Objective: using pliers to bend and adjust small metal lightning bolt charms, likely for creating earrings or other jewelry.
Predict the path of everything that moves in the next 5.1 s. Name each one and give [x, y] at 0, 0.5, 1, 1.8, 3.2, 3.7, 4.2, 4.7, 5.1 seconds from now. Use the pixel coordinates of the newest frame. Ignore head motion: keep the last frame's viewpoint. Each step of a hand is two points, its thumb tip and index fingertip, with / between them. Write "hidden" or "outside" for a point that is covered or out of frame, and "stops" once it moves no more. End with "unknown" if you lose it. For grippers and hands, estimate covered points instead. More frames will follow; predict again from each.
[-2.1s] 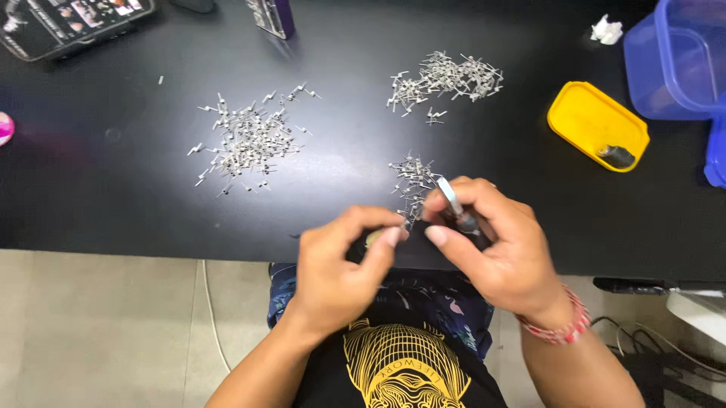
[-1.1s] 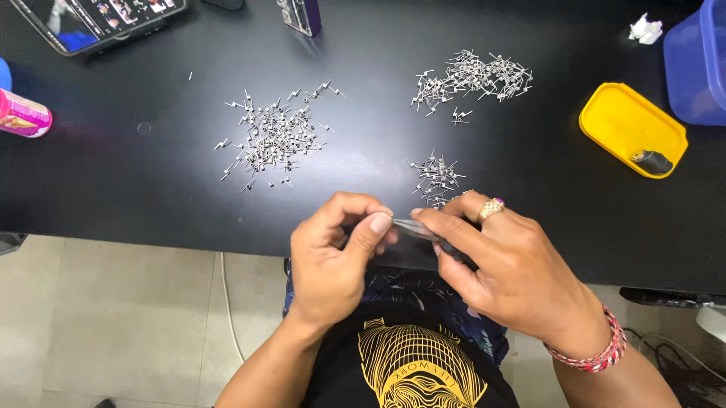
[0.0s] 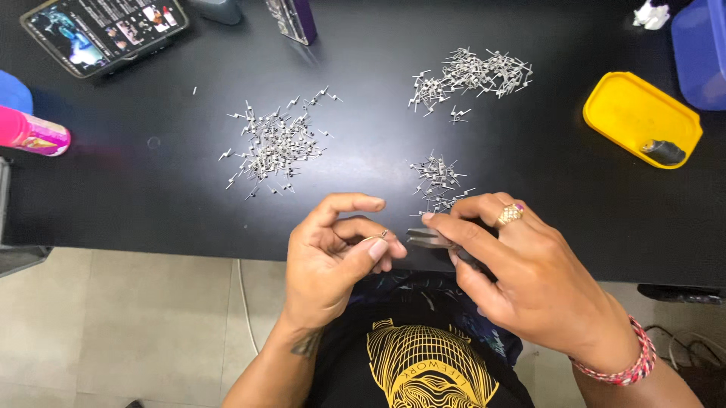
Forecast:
black-handled pliers: [442, 240] [429, 262] [507, 203] [491, 204] [437, 244] [440, 250] [502, 214] [476, 213] [533, 188]
black pin tool with pale yellow collar: [357, 244] [348, 264] [224, 201] [390, 249] [354, 238] [372, 283] [298, 211] [327, 221] [408, 244]
small metal lightning bolt charm: [386, 233] [387, 260] hidden hidden hidden hidden hidden hidden hidden
small metal lightning bolt charm: hidden hidden hidden [434, 235] [395, 225] [398, 240] hidden hidden hidden
left hand: [384, 242]/[378, 209] [379, 260]/[377, 259] [234, 166]/[233, 174] [422, 241]/[424, 234] [387, 224]/[390, 226] [396, 254]/[383, 253] [310, 205]/[296, 161] [338, 221]/[337, 177] [429, 242]/[433, 218]
right hand: [461, 250]/[429, 223] [448, 262]/[416, 242] [514, 209]/[493, 197] [447, 232]/[461, 210] [452, 259]/[424, 230] [455, 259]/[426, 238] [508, 227]/[496, 215] [486, 212]/[461, 205] [489, 200]/[507, 185]

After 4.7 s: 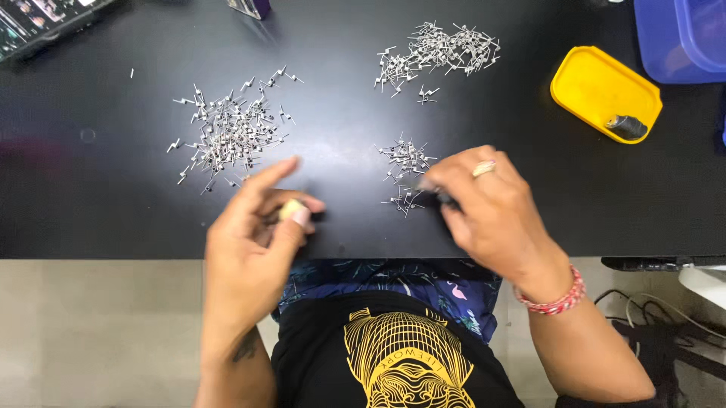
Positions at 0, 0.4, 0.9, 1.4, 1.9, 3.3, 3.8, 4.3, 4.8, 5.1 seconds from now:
black-handled pliers: [445, 195] [499, 167] [467, 195] [413, 216] [408, 229] [406, 247] [508, 181] [456, 194] [438, 226] [413, 229]
black pin tool with pale yellow collar: [288, 212] [376, 231] [377, 237] [345, 253] [323, 230] [320, 252] [198, 200] [339, 232] [353, 249] [340, 261]
small metal lightning bolt charm: hidden [449, 179] [412, 217] [368, 205] [363, 217] [361, 244] hidden hidden hidden hidden
small metal lightning bolt charm: hidden hidden hidden hidden [454, 178] [454, 178] [454, 178] [426, 204] [399, 230] [363, 210]
left hand: [300, 212]/[297, 164] [397, 228]/[400, 203] [401, 227]/[405, 216] [358, 214]/[362, 211] [354, 211]/[358, 221] [358, 247]/[357, 243] [210, 173]/[199, 166] [357, 231]/[360, 214] [385, 238]/[386, 228] [351, 222]/[355, 218]
right hand: [455, 193]/[429, 188] [456, 181]/[473, 165] [434, 218]/[442, 196] [424, 224]/[404, 203] [422, 237]/[395, 221] [421, 245]/[393, 226] [504, 186]/[495, 176] [432, 200]/[435, 190] [396, 243]/[408, 223] [422, 238]/[402, 214]

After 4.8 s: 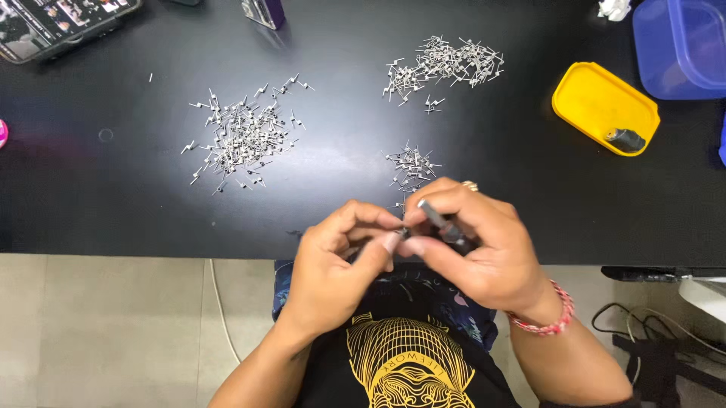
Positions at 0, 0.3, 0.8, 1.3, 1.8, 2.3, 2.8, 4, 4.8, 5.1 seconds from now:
black-handled pliers: [445, 227] [420, 229] [413, 233] [413, 238] [425, 234] [411, 252] [444, 244] [477, 217] [425, 227] [424, 227]
black pin tool with pale yellow collar: [361, 248] [349, 258] [329, 233] [344, 253] [341, 240] [327, 258] [301, 290] [389, 253] [360, 260] [349, 240]
small metal lightning bolt charm: [405, 231] [370, 211] [372, 219] [370, 226] [365, 227] [368, 249] [329, 289] hidden hidden hidden
small metal lightning bolt charm: hidden hidden hidden hidden hidden hidden hidden [428, 239] [382, 214] [382, 217]
left hand: [392, 238]/[393, 229] [360, 221]/[364, 218] [363, 216]/[364, 220] [370, 241]/[358, 243] [368, 234]/[360, 203] [365, 252]/[365, 250] [324, 289]/[317, 275] [419, 246]/[421, 242] [374, 223]/[377, 220] [379, 227]/[377, 212]
right hand: [404, 242]/[416, 223] [428, 238]/[409, 215] [420, 243]/[396, 223] [421, 249]/[400, 226] [439, 241]/[412, 219] [427, 249]/[400, 234] [451, 246]/[437, 230] [440, 235]/[452, 226] [434, 234]/[414, 214] [434, 234]/[410, 215]

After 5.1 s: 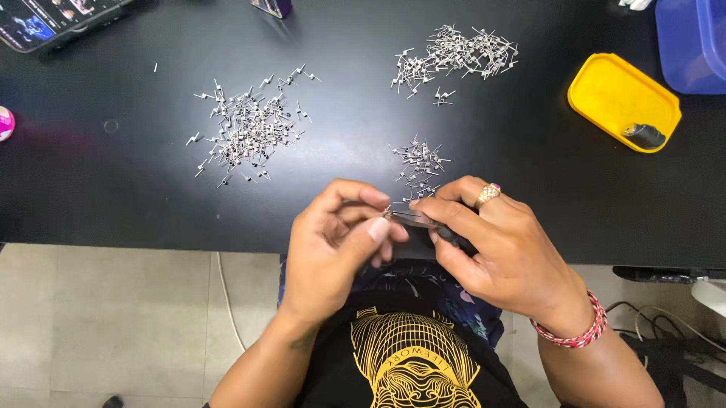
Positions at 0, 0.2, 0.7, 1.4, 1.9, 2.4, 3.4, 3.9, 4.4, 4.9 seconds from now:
black-handled pliers: [431, 222] [428, 231] [433, 237] [435, 232] [424, 255] [423, 233] [412, 254] [478, 215] [420, 229] [442, 220]
black pin tool with pale yellow collar: [354, 235] [345, 230] [361, 250] [345, 241] [339, 257] [344, 259] [334, 255] [218, 232] [367, 342] hidden
small metal lightning bolt charm: [388, 211] [389, 218] [387, 224] [375, 226] [381, 251] [360, 224] [369, 253] hidden hidden hidden
left hand: [385, 221]/[383, 206] [383, 216]/[383, 220] [386, 240]/[370, 242] [377, 235]/[372, 223] [374, 254]/[372, 252] [348, 227]/[358, 223] [360, 254]/[364, 248] [232, 213]/[202, 153] [377, 358]/[397, 348] [366, 271]/[369, 275]
right hand: [441, 229]/[417, 210] [432, 238]/[413, 222] [436, 242]/[419, 229] [450, 238]/[423, 215] [443, 255]/[414, 239] [439, 238]/[411, 215] [430, 257]/[406, 233] [475, 221]/[469, 210] [434, 217]/[416, 223] [439, 212]/[430, 213]

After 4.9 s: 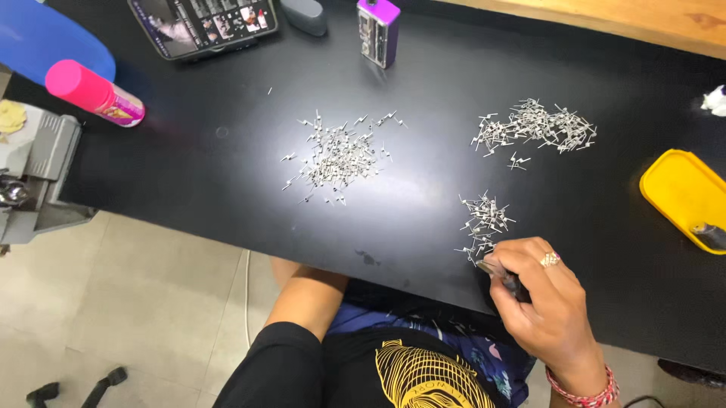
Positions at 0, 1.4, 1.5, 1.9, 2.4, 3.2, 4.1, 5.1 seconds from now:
black-handled pliers: [501, 274] [521, 294] [511, 297] [479, 287] [472, 298] [480, 299] [447, 314] [476, 279]
black pin tool with pale yellow collar: hidden [411, 292] [407, 294] [410, 308] [407, 299] [410, 307] [364, 309] [307, 231]
small metal lightning bolt charm: hidden [459, 285] [445, 273] [439, 270] [436, 279] [437, 282] [410, 312] hidden
left hand: [405, 304]/[406, 308] [449, 289]/[457, 284] [436, 278]/[444, 272] [431, 276]/[436, 273] [429, 271]/[431, 278] [426, 287]/[428, 281] [405, 310]/[406, 304] [321, 221]/[324, 211]
right hand: [499, 266]/[492, 266] [485, 300]/[492, 283] [491, 303]/[487, 281] [486, 297]/[470, 270] [484, 310]/[461, 284] [492, 315]/[474, 286] [465, 317]/[445, 288] [490, 277]/[475, 275]

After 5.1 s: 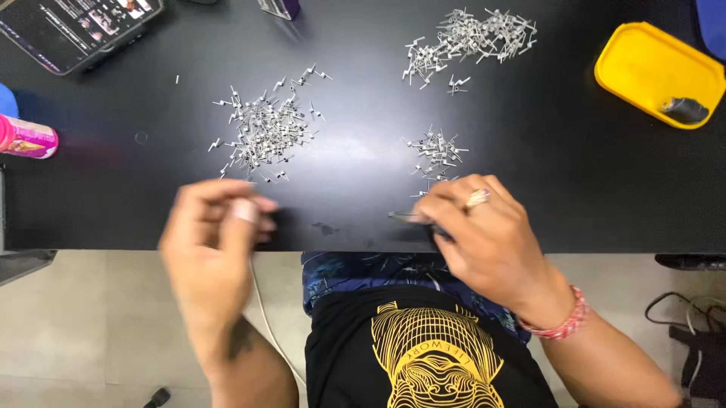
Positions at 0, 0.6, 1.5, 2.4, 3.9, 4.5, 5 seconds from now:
black-handled pliers: [425, 220] [474, 182] [468, 189] [426, 215] [381, 219] [459, 185] [457, 183]
black pin tool with pale yellow collar: [231, 216] [369, 238] [363, 221] [356, 219] [284, 210] [366, 245] [367, 242]
small metal lightning bolt charm: hidden [428, 200] [405, 200] [379, 200] hidden hidden hidden
left hand: [243, 202]/[246, 191] [393, 228]/[400, 216] [392, 209]/[398, 199] [378, 213]/[378, 195] [290, 207]/[287, 171] [403, 230]/[404, 225] [411, 226]/[404, 228]
right hand: [441, 214]/[422, 217] [436, 198]/[442, 182] [442, 207]/[442, 189] [441, 230]/[417, 199] [409, 223]/[385, 214] [420, 208]/[434, 194] [417, 224]/[433, 192]

